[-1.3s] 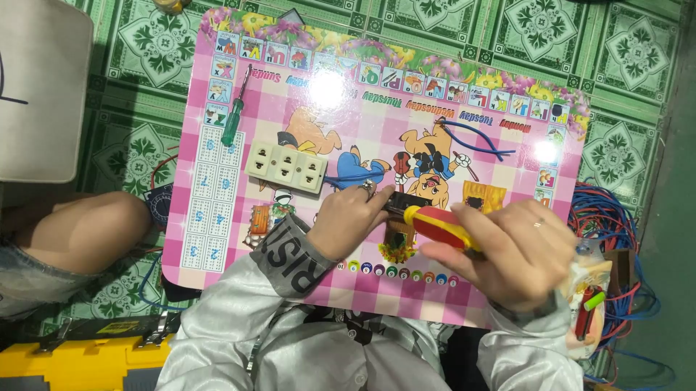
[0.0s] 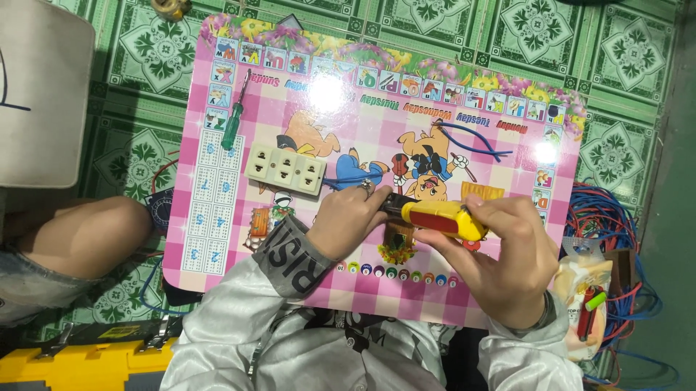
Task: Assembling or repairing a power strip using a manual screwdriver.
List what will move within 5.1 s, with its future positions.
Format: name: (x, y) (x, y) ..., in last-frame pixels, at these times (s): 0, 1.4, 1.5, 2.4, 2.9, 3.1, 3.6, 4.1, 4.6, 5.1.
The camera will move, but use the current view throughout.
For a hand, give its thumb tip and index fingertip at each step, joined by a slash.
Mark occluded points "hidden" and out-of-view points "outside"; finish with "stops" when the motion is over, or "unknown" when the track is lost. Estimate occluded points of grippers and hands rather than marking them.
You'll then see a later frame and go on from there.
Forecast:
yellow and red screwdriver: (430, 215) (447, 218) (459, 213) (455, 226) (461, 219) (461, 218) (462, 218) (465, 217) (462, 217) (455, 221)
left hand: (387, 218)/(387, 188) (391, 216)/(388, 190) (393, 220)/(388, 193) (364, 181)/(365, 173) (360, 182)/(365, 181) (360, 182)/(365, 183) (371, 181)/(369, 181) (375, 185)/(372, 183) (376, 184)/(369, 185) (372, 191)/(368, 190)
right hand: (417, 239)/(478, 209) (430, 196)/(435, 207) (440, 192)/(443, 207) (409, 219)/(417, 193) (416, 217)/(421, 191) (415, 217)/(419, 191) (416, 216)/(425, 189) (415, 216)/(425, 191) (414, 213)/(423, 192) (410, 220)/(414, 196)

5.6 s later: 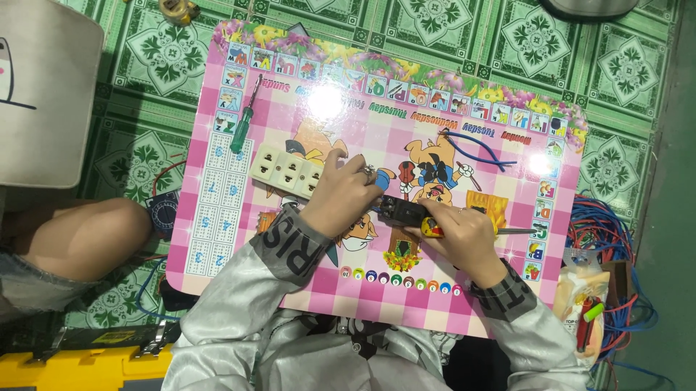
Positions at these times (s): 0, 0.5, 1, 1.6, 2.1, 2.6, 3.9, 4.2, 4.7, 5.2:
yellow and red screwdriver: (459, 229) (552, 239) (477, 183) (495, 192) (461, 165) (453, 172) (453, 192) (445, 191) (447, 204) (421, 195)
left hand: (377, 197)/(376, 193) (381, 229)/(392, 181) (390, 222)/(383, 194) (370, 194)/(364, 186) (369, 191)/(364, 190) (370, 188)/(366, 188) (383, 214)/(379, 190) stops
right hand: (413, 228)/(420, 201) (541, 217)/(521, 225) (511, 161)/(505, 162) (527, 194)/(530, 188) (446, 140)/(445, 156) (444, 149)/(440, 159) (473, 191)/(466, 187) (461, 194)/(453, 187) (452, 236)/(436, 218) (443, 213)/(412, 182)

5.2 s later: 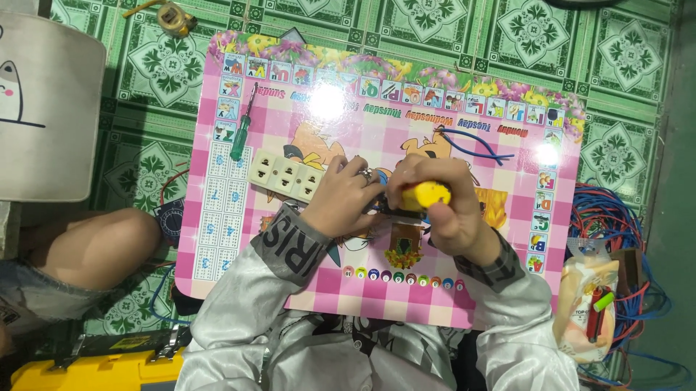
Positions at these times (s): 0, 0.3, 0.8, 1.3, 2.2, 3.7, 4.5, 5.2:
yellow and red screwdriver: (418, 197) (417, 208) (432, 193) (422, 193) (435, 199) (431, 201) (426, 201) (426, 205)
left hand: (386, 213)/(380, 191) (386, 213)/(381, 191) (388, 214)/(378, 189) (384, 212)/(377, 191) (387, 216)/(379, 189) (386, 220)/(383, 180) (362, 186)/(362, 191) (384, 215)/(386, 188)
right hand: (440, 213)/(408, 184) (410, 225)/(402, 193) (447, 204)/(453, 148) (401, 205)/(431, 170) (437, 216)/(417, 197) (441, 210)/(456, 182) (438, 210)/(453, 186) (433, 223)/(432, 186)

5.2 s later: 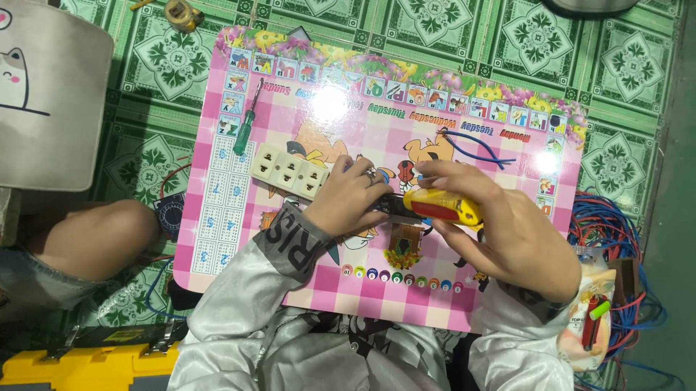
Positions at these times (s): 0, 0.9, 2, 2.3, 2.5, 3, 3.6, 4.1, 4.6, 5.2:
yellow and red screwdriver: (431, 204) (435, 196) (441, 193) (444, 183) (435, 194) (435, 199) (434, 199) (462, 185) (453, 190) (445, 209)
cream power strip: (289, 172) (290, 171) (292, 167) (294, 165) (294, 166) (293, 167) (289, 143) stops
left hand: (386, 216)/(388, 188) (388, 214)/(387, 189) (386, 217)/(385, 195) (388, 216)/(386, 195) (387, 216)/(385, 195) (387, 215)/(385, 195) (413, 227)/(413, 166) (461, 205)/(489, 178) (478, 224)/(474, 184) (449, 226)/(465, 225)
right hand: (437, 222)/(437, 185) (443, 209)/(463, 175) (424, 207)/(464, 181) (435, 205)/(440, 188) (439, 221)/(429, 192) (419, 224)/(441, 187) (416, 217)/(446, 183) (413, 221)/(423, 189) (412, 219)/(416, 194) (406, 232)/(416, 201)

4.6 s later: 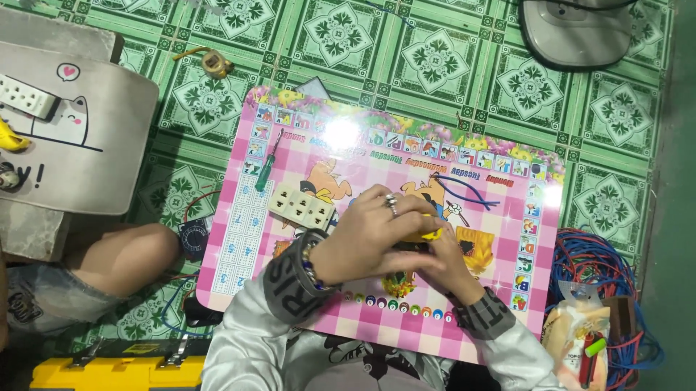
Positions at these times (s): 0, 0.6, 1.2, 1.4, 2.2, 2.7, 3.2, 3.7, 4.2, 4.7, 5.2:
yellow and red screwdriver: (422, 232) (412, 248) (408, 230) (396, 242) (394, 221) (379, 238) (273, 350) outside (368, 208) (348, 198) (332, 207)
cream power strip: (301, 207) (301, 207) (301, 207) (301, 207) (301, 207) (301, 207) (288, 205) (289, 210) (281, 199) stops
short blue wire: (461, 198) (461, 198) (461, 198) (461, 198) (461, 198) (461, 198) (461, 198) (461, 198) (462, 197) (434, 219) (431, 226)
left hand: (441, 260)/(437, 229) (415, 261)/(426, 261) (422, 235)/(440, 233) (426, 272)/(412, 261) (426, 229)/(412, 223) (402, 268)/(389, 260) outside/(346, 333) outside (403, 253)/(405, 255) (396, 241)/(403, 242) (394, 230)/(410, 223)
right hand: (402, 250)/(406, 229) (397, 261)/(407, 234) (388, 239)/(395, 225) (392, 252)/(403, 236) (395, 241)/(399, 227) (393, 242)/(398, 235) (388, 243)/(390, 219) (391, 245)/(393, 222) (459, 197)/(467, 188) (438, 222)/(437, 218) (438, 227)/(439, 222)

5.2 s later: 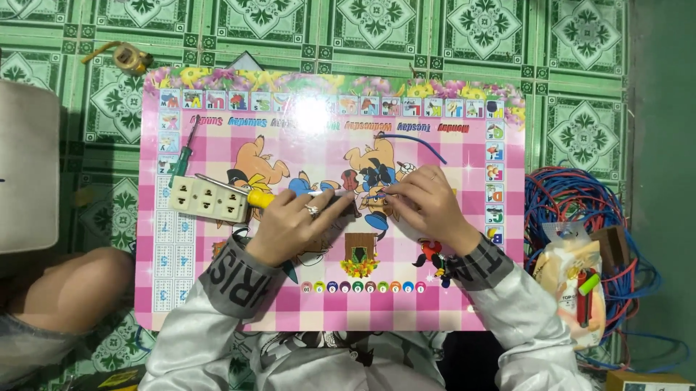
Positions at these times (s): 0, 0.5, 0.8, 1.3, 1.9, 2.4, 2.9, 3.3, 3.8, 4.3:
yellow and red screwdriver: (257, 197) (252, 191) (250, 190) (254, 191) (261, 192) (260, 217) (448, 200) (406, 197) (388, 193) (384, 192)
black circuit breaker: (338, 204) (334, 205) (333, 206) (334, 208) (335, 207) (325, 214) (325, 214) (322, 209) stops
short blue wire: (381, 197) (379, 210) (377, 212) (374, 212) (366, 210) (379, 208) stops
left hand: (337, 209)/(352, 198) (325, 212)/(333, 199) (325, 212)/(331, 201) (331, 214)/(336, 204) (333, 210)/(342, 200) (357, 264)/(369, 258) (359, 251)/(351, 199) (334, 223)/(336, 208) (329, 215)/(328, 206) (330, 216)/(329, 208)
right hand: (388, 195)/(388, 190) (382, 210)/(383, 206) (380, 210)/(381, 208) (373, 210)/(373, 210) (366, 209)/(366, 210) (409, 200)/(412, 198) (460, 215)/(461, 210) (375, 212)/(386, 187) (363, 208)/(370, 182) (360, 211)/(370, 181)

